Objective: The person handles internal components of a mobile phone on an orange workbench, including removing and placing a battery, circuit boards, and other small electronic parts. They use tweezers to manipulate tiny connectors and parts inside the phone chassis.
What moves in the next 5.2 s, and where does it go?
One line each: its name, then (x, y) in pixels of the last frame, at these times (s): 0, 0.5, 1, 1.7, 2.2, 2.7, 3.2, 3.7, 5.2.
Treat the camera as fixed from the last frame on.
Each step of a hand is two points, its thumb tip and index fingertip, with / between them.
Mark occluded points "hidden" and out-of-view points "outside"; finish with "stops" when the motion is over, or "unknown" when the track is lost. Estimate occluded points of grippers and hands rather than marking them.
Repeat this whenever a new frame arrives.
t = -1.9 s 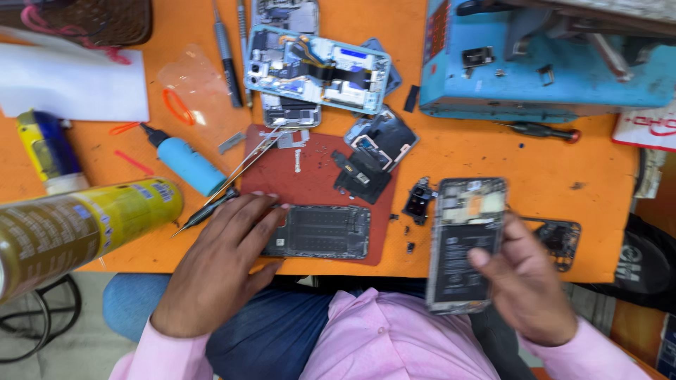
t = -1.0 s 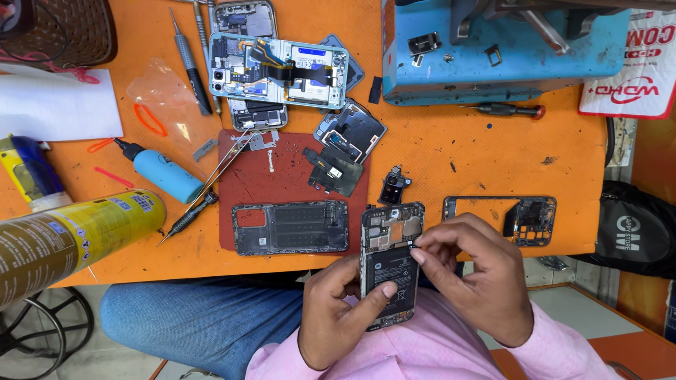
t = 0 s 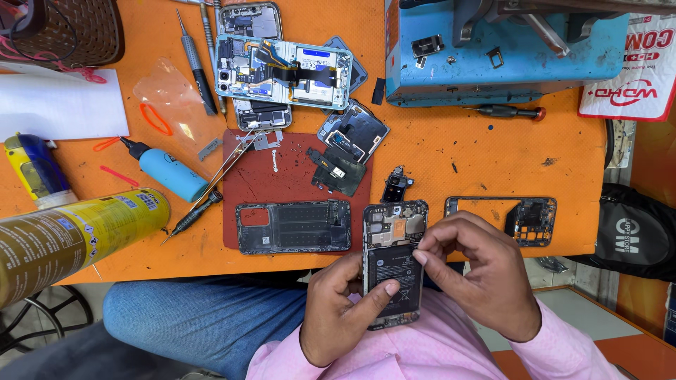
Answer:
open phone chassis with battery: (394, 265) (394, 265) (345, 260) (439, 280) (456, 263) (452, 248) (447, 243) (448, 241) (453, 240)
black phone mid-frame: (502, 221) (502, 221) (498, 223) (526, 195) stops
square main camera module: (391, 239) (391, 239) (391, 239) (391, 239) (391, 239) (391, 239) (391, 239) (390, 243) (413, 258)
left hand: (394, 285)/(388, 265) (393, 286)/(391, 263) (346, 282)/(345, 260) (449, 308)/(448, 280) (439, 312)/(438, 279) (387, 298)/(382, 282) (392, 252)/(387, 240) (394, 253)/(390, 233) (409, 273)/(410, 256)
right hand: (422, 258)/(426, 246) (431, 246)/(438, 229) (481, 254)/(495, 191) (447, 324)/(451, 245) (470, 297)/(461, 234) (461, 284)/(450, 224) (459, 282)/(452, 220) (457, 278)/(460, 217) (430, 279)/(428, 264)

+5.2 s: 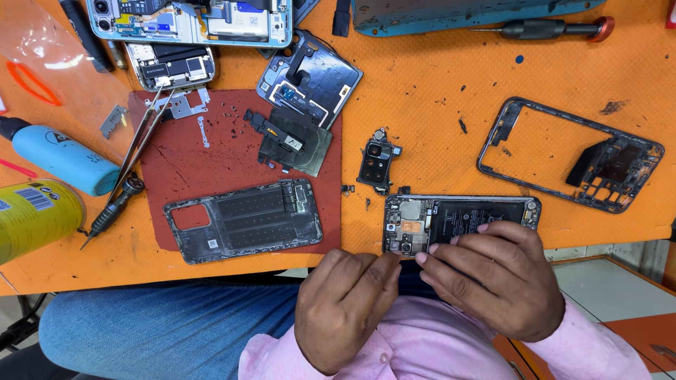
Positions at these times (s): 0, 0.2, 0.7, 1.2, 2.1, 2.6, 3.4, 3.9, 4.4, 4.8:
left hand: (397, 272)/(396, 251) (394, 271)/(397, 252) (392, 271)/(396, 249) (387, 290)/(404, 260) (391, 288)/(404, 254) (390, 287)/(402, 259) (392, 271)/(394, 256) (359, 231)/(346, 217) (368, 221)/(353, 209) (365, 222)/(355, 211)

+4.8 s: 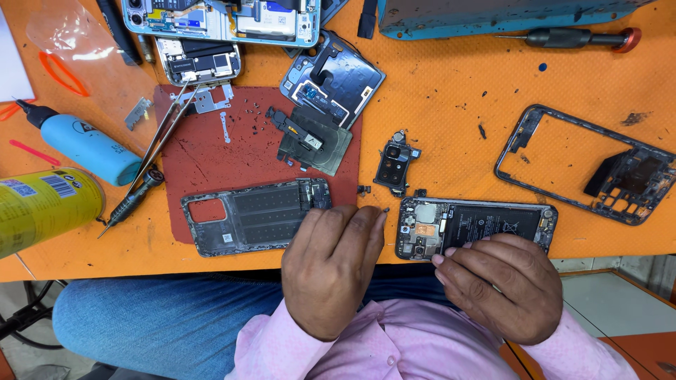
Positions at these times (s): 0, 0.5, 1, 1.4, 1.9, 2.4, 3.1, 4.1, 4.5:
tiny camera module with connector: (384, 209) (388, 248) (380, 244) (380, 226) (375, 221) stops
small black camera module: (420, 193) (420, 193) (409, 188) (432, 192) (430, 191) (440, 246) (403, 255) (407, 248) (409, 249)
left hand: (381, 221)/(372, 209) (383, 259)/(374, 248) (374, 254)/(364, 246) (378, 237)/(365, 227) (359, 238)/(345, 224) (376, 266)/(364, 252) (387, 274)/(383, 253) (394, 275)/(400, 248) (386, 283)/(399, 248)
right hand: (440, 268)/(440, 261) (468, 222)/(452, 197) (459, 206)/(409, 190) (465, 206)/(438, 182) (472, 203)/(437, 184) (443, 245)/(454, 234) (407, 265)/(420, 255) (418, 263)/(429, 242) (418, 259)/(430, 238)

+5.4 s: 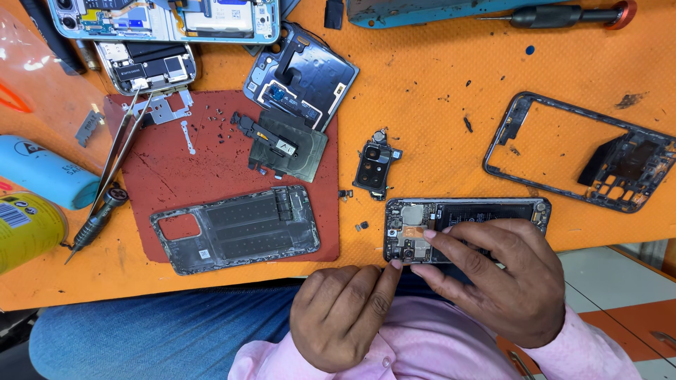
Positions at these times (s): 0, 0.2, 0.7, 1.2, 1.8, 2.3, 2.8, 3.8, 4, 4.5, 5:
open phone chassis with battery: (466, 222) (465, 221) (466, 221) (465, 223) (466, 224) (466, 223) (467, 223) (440, 235) (443, 236) (432, 226) (418, 224)
tiny camera module with connector: (361, 226) (361, 226) (361, 226) (361, 226) (361, 226) (361, 226) (364, 227) hidden hidden (400, 254) (398, 253)
left hand: (383, 296)/(394, 261) (382, 295)/(393, 261) (376, 292)/(395, 263) (378, 297)/(393, 266) (377, 286)/(390, 252) (377, 289)/(387, 251) (356, 245)/(350, 225) (393, 272)/(386, 257) (396, 271)/(389, 256) stops
right hand: (423, 268)/(434, 233) (423, 268)/(433, 233) (424, 267)/(434, 233) (423, 267)/(432, 235) (416, 274)/(413, 254) (413, 274)/(409, 253) (441, 270)/(456, 244) (427, 269)/(465, 226) (428, 261)/(429, 248) (437, 269)/(417, 252) (432, 270)/(406, 246)

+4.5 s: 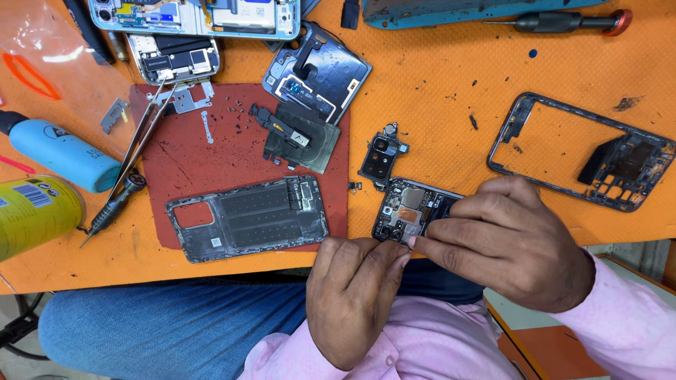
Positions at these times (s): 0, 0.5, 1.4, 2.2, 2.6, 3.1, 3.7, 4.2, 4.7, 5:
open phone chassis with battery: (438, 214) (425, 212) (414, 209) (409, 209) (408, 208) (436, 219) (438, 216) (432, 221) (422, 231) (402, 224)
left hand: (402, 260)/(398, 244) (400, 258)/(395, 241) (389, 279)/(401, 248) (395, 267)/(399, 247) (395, 275)/(399, 249) (393, 276)/(398, 247) (351, 230)/(345, 209) (349, 208)/(344, 176) (350, 208)/(347, 193) (338, 211)/(332, 208)
right hand: (442, 258)/(423, 240) (437, 257)/(412, 234) (436, 254)/(411, 236) (433, 252)/(410, 233) (431, 256)/(407, 233) (451, 270)/(424, 241) (443, 255)/(432, 235) (432, 245)/(431, 231) (425, 235)/(427, 220) (397, 219)/(392, 204)

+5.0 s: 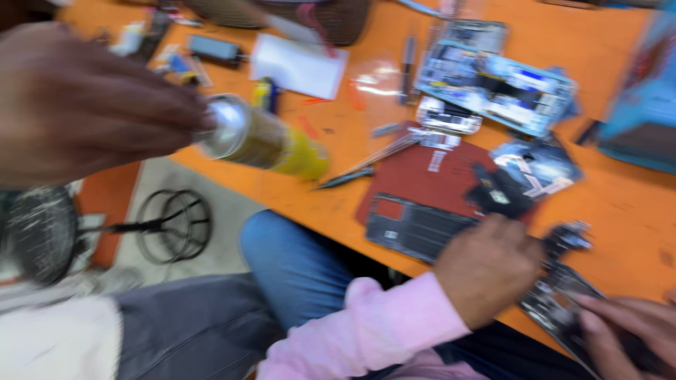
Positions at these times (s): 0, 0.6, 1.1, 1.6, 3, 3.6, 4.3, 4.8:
open phone chassis with battery: (576, 311) hidden hidden (623, 319) (591, 289) (591, 298) (597, 311) (605, 313)
small front camera with flex tab: hidden hidden hidden (527, 271) (518, 273) (519, 276) (563, 294) (567, 296)
left hand: (525, 268)/(520, 263) (505, 267)/(499, 259) (538, 294)/(547, 279) (517, 284)/(527, 264) (504, 290)/(510, 265) (505, 295)/(513, 267) (534, 315)/(565, 289) (548, 317)/(570, 292)
right hand: (571, 306)/(573, 290) (552, 257)/(554, 247) (553, 251)/(549, 244) (622, 343)/(600, 314) (558, 305)/(566, 289) (585, 330)/(577, 293) (583, 337)/(575, 297) (595, 337)/(584, 298)

